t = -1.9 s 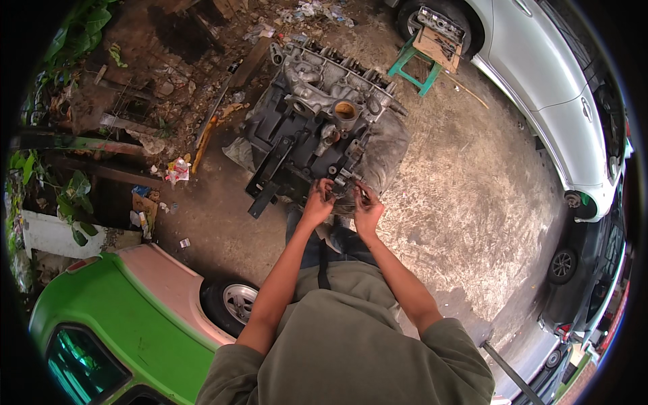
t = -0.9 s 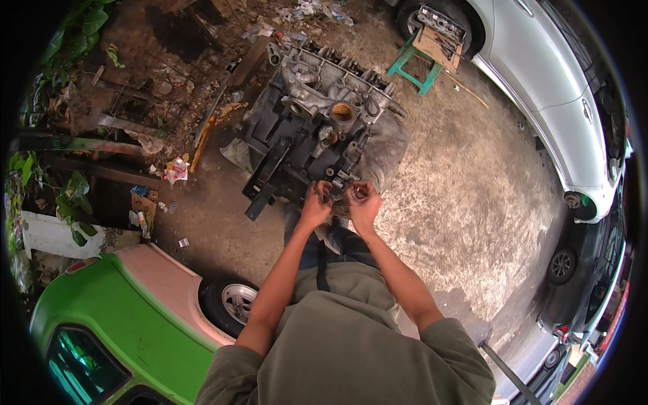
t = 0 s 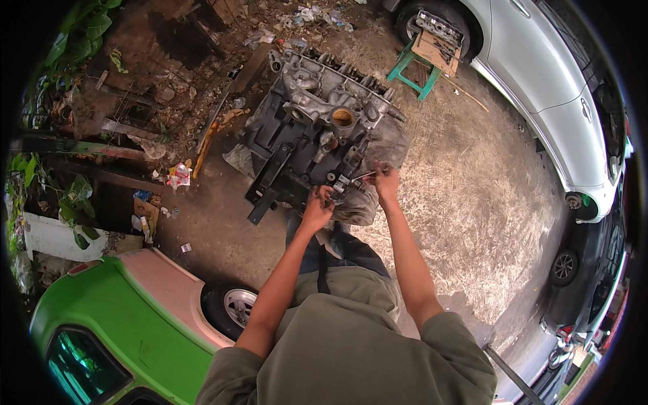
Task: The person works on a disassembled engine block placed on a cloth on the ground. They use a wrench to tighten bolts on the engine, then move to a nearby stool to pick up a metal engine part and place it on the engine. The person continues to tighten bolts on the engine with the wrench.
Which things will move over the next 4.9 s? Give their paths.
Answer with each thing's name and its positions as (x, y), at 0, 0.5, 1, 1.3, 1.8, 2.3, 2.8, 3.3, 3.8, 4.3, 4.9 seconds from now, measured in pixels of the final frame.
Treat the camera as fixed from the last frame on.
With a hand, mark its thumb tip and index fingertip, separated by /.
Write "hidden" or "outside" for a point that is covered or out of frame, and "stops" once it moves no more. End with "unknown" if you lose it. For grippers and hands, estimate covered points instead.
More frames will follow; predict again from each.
small steel wrench: (363, 176) (353, 202) (340, 198) (357, 196) (347, 198) (346, 194) (363, 188) (347, 197) (344, 198) (359, 184) (364, 188)
left hand: (331, 203)/(330, 190) (329, 203)/(330, 189) (329, 202)/(331, 188) (328, 199)/(333, 176) stops
right hand: (374, 162)/(373, 170) (361, 207)/(359, 200) (346, 208)/(343, 200) (355, 205)/(358, 196) (342, 205)/(348, 195) (348, 195)/(348, 189) (369, 194)/(368, 187) (347, 205)/(349, 194) (341, 207)/(346, 191) (366, 179)/(361, 180) (373, 187)/(371, 187)

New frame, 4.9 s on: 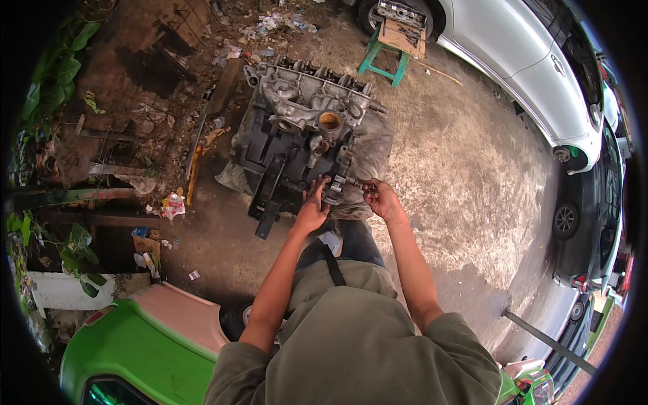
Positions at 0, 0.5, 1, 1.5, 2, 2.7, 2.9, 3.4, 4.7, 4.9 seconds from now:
small steel wrench: (359, 183) (344, 199) (343, 198) (342, 198) (355, 183) (343, 196) stops
right hand: (368, 180)/(366, 181) (343, 213)/(347, 191) (344, 213)/(346, 188) (340, 214)/(344, 188) (364, 179)/(354, 178) (342, 213)/(348, 189) (343, 212)/(347, 188) (345, 196)/(344, 188) (341, 208)/(349, 186) (341, 210)/(348, 187)

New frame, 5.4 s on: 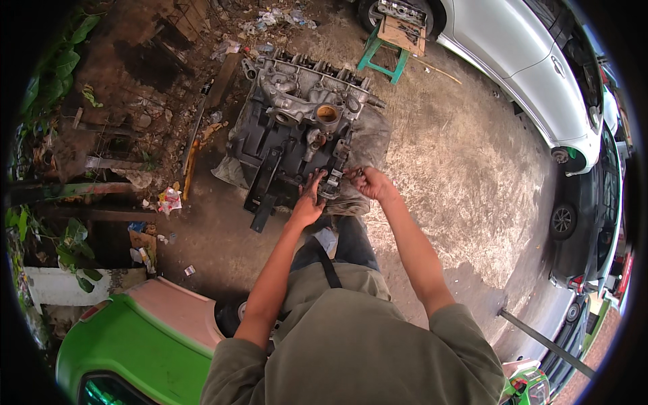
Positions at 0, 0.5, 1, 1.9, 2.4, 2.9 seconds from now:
small steel wrench: (350, 174) (353, 180) (341, 191) (355, 179) (341, 190) (340, 190)
right hand: (352, 170)/(345, 172) (358, 186)/(356, 180) (337, 200)/(344, 183) (364, 177)/(356, 176) (338, 202)/(343, 184) (339, 204)/(341, 182)

